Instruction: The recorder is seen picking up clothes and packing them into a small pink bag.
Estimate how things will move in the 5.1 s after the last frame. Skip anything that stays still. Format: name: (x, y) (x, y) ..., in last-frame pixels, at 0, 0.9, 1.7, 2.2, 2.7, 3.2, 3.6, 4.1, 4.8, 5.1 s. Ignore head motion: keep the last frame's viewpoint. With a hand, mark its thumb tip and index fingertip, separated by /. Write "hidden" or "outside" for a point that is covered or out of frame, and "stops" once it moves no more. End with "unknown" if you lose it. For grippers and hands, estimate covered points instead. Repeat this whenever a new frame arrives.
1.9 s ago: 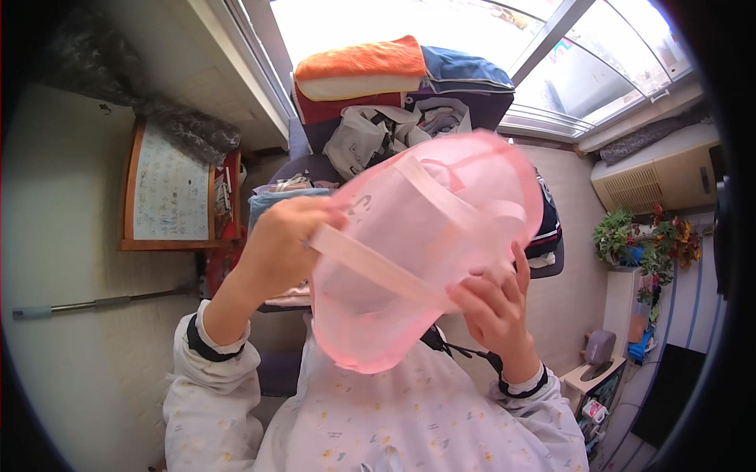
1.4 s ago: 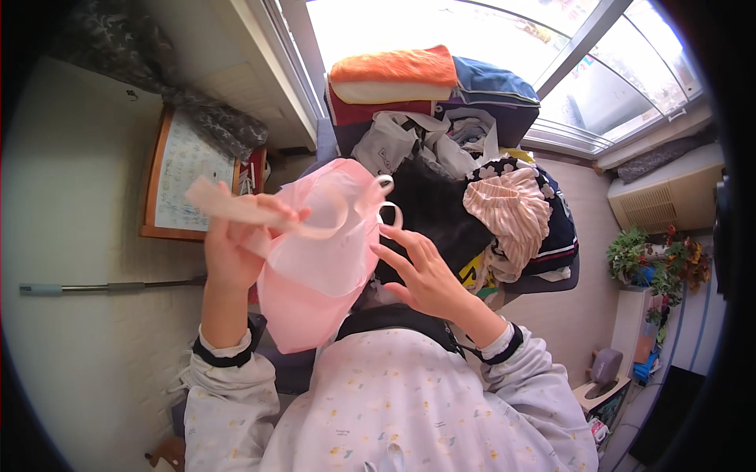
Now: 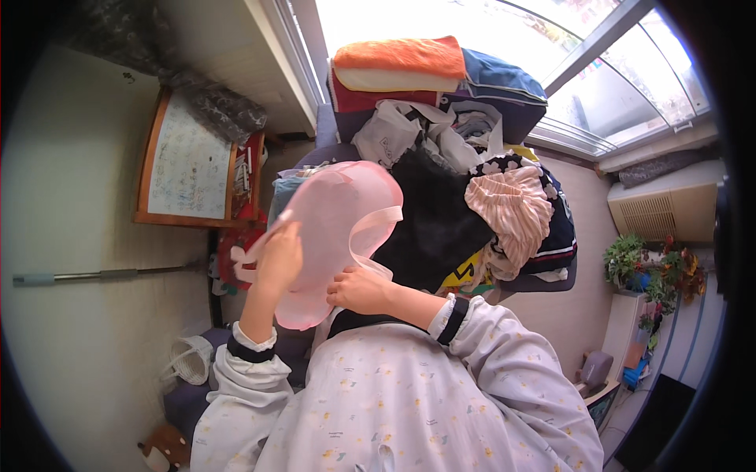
pink tote bag: (333, 240) (317, 242) (320, 241) (325, 242) (332, 242) (333, 240) (329, 243) (250, 253) (267, 264) (306, 285)
black tulle skirt: (431, 218) (431, 218) (435, 210) (433, 201) (558, 130) (557, 122) (520, 106) (301, 237) (308, 237) (303, 228)
left hand: (307, 246)/(310, 229) (278, 255)/(276, 230) (278, 271)/(274, 249) (287, 266)/(282, 245) (296, 245)/(293, 225) (296, 221)/(294, 206) (269, 242)/(276, 216) (261, 239)/(267, 211) (259, 248)/(274, 206) (267, 258)/(248, 214)
right hand: (341, 301)/(343, 301) (419, 281)/(401, 267) (420, 245)/(420, 237) (468, 210)/(464, 199) (642, 141)/(626, 115) (658, 129)/(640, 98) (639, 140)/(613, 77) (344, 303)/(322, 293) (351, 283)/(332, 268) (337, 265)/(324, 245)

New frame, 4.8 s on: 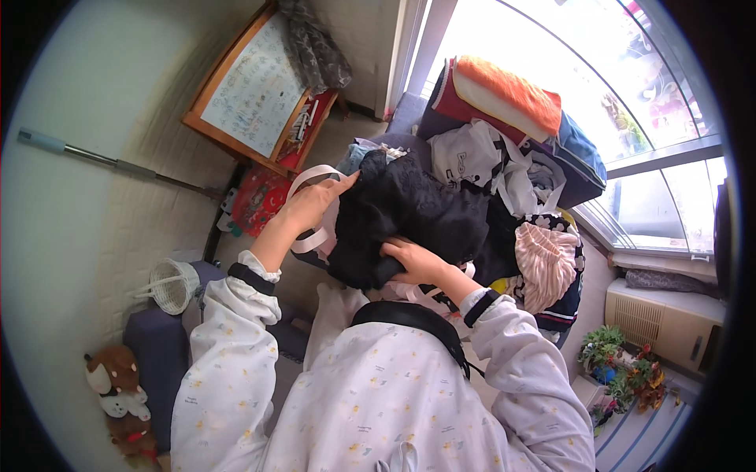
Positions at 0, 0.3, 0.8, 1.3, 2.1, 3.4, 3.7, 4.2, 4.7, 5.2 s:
pink tote bag: (321, 224) (359, 262) (357, 213) (356, 258) (373, 237) (359, 237) (355, 239) stops
black tulle skirt: (402, 218) (399, 209) (411, 226) (424, 217) (632, 241) (517, 264) (519, 257) (510, 255) (505, 257) (501, 259)
left hand: (317, 205)/(356, 170) (323, 218)/(331, 166) (318, 236)/(334, 180) (309, 232)/(332, 184) (286, 202)/(297, 154) (270, 221)/(289, 175) (270, 224)/(289, 177) (269, 231)/(287, 184) (272, 233)/(287, 187) (275, 233)/(290, 187)
right hand: (396, 275)/(384, 254) (391, 253)/(385, 228) (368, 275)/(359, 248) (467, 253)/(459, 212) (671, 265)/(659, 244) (539, 291)/(544, 297) (530, 285)/(539, 284) (524, 264)/(553, 254) (509, 267)/(528, 245) (514, 262)/(520, 246)

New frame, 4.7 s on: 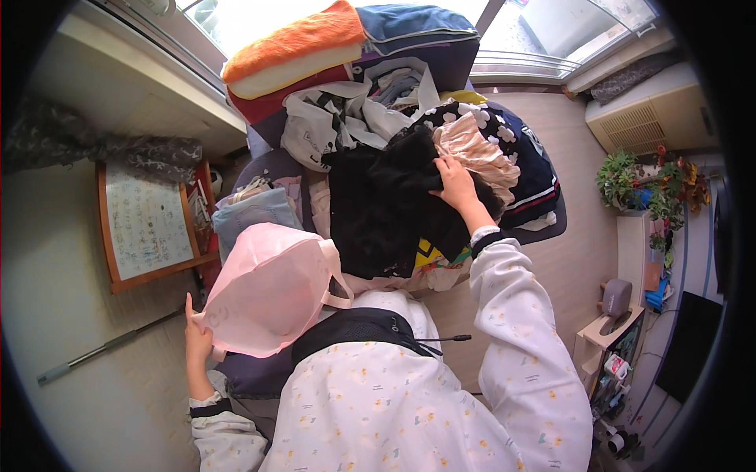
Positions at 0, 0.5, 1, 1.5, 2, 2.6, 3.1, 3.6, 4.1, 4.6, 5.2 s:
pink tote bag: (267, 288) (270, 288) (269, 288) (275, 287) (279, 287) (270, 276) (249, 277) (307, 261) (250, 274) (258, 280) (248, 284)
black tulle skirt: (425, 186) (419, 194) (422, 188) (431, 194) (428, 188) (478, 172) (394, 216) (282, 285) (290, 284) (277, 280) (286, 285)
left hand: (205, 329)/(186, 293) (206, 329)/(187, 292) (207, 330)/(188, 293) (211, 331)/(192, 296) (217, 308)/(192, 291) (196, 269)/(195, 280) (190, 255)/(192, 269) (194, 265)/(201, 280) (205, 274)/(210, 291) (206, 267)/(209, 282) (214, 277)/(214, 292)
right hand: (432, 195)/(435, 160) (431, 189)/(423, 170) (440, 174)/(451, 159) (388, 221)/(423, 182) (417, 198)/(431, 170) (505, 175)/(485, 168) (393, 226)/(385, 229) (322, 255)/(329, 257) (305, 251)/(307, 239) (286, 268)/(274, 253) (261, 255)/(255, 239)

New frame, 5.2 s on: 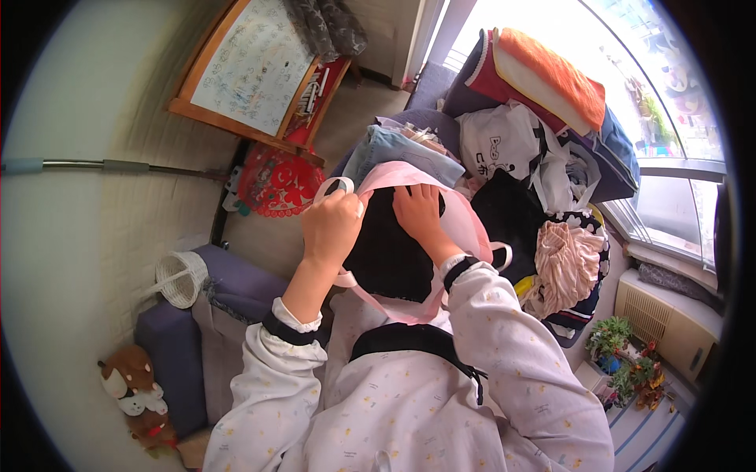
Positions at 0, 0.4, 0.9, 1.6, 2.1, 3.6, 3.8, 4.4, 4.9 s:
pink tote bag: (411, 238) (416, 238) (417, 237) (418, 238) (419, 184) (385, 230) (382, 225) (380, 238) (380, 226)
black tulle skirt: (392, 245) (392, 245) (395, 225) (396, 246) (478, 232) (387, 220) (380, 236) (382, 219) (417, 227)
left hand: (369, 197)/(351, 212) (372, 192)/(353, 204) (378, 186)/(363, 204) (348, 237)/(341, 237) (329, 172)/(307, 181) (380, 242)/(370, 193) (348, 260)/(336, 217) (345, 243)/(338, 207) (385, 213)/(387, 180)
right hand: (389, 199)/(395, 180) (385, 200)/(386, 176) (363, 271)/(379, 205) (486, 255)/(480, 259) (579, 286)/(565, 275) (393, 234)/(406, 185) (409, 231)/(410, 190) (408, 205)/(411, 181) (422, 313)/(415, 300)

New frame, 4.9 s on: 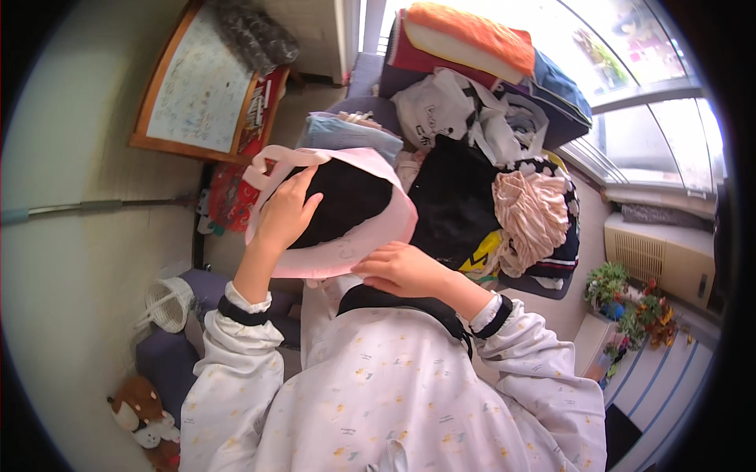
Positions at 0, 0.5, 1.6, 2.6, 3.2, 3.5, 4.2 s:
pink tote bag: (333, 216) (327, 210) (330, 209) (312, 215) stops
black skirt with waistband and buttons: (455, 201) (455, 201) (460, 203) (651, 244) (498, 189) (432, 143) (407, 244)
left hand: (317, 196)/(313, 166) (330, 242)/(329, 217) (339, 258)/(339, 237) (618, 220)/(627, 171) (320, 199)/(388, 188) (329, 196)/(388, 181) (330, 227)/(384, 202)
right hand: (373, 281)/(363, 269) (461, 246)/(465, 219) (447, 207)/(447, 199) (598, 243)/(630, 188) (599, 28)/(568, 11) (535, 23)/(519, 14) (482, 253)/(465, 180)

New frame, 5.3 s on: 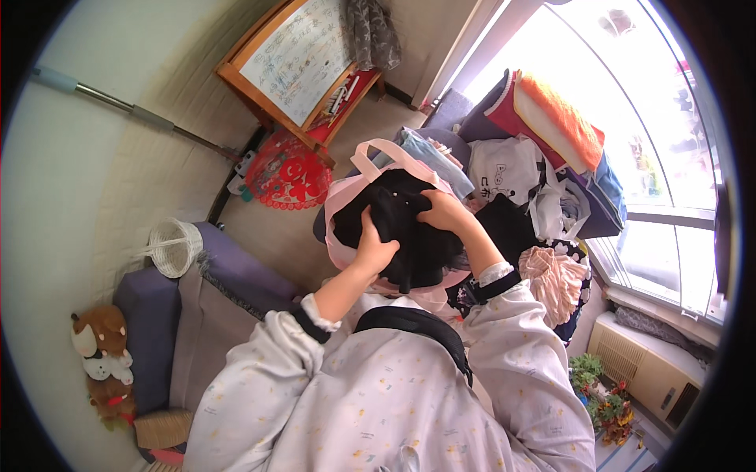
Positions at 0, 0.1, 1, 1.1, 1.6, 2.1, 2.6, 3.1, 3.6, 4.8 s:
pink tote bag: (384, 227) (384, 227) (384, 227) (384, 227) (384, 227) (384, 227) (391, 216) (389, 217) (388, 219) (398, 237)
black skirt with waistband and buttons: (408, 230) (405, 229) (395, 211) (395, 209) (375, 220) (385, 212) (377, 216) (381, 219) (382, 217) (401, 221)
left hand: (396, 241)/(372, 205) (391, 238)/(373, 205) (383, 230)/(376, 197) (391, 233)/(393, 201) (375, 247)/(363, 191) (363, 237)/(369, 197) (326, 205)/(316, 214) (332, 208)/(324, 216) (327, 210)/(321, 203) (371, 211)/(362, 188)
right hand: (418, 219)/(421, 193) (418, 218)/(423, 194) (411, 203)/(409, 181) (401, 213)/(400, 191) (392, 227)/(409, 200) (401, 226)/(414, 197) (386, 200)/(381, 181) (393, 212)/(387, 179) (399, 208)/(397, 184) (432, 237)/(440, 218)

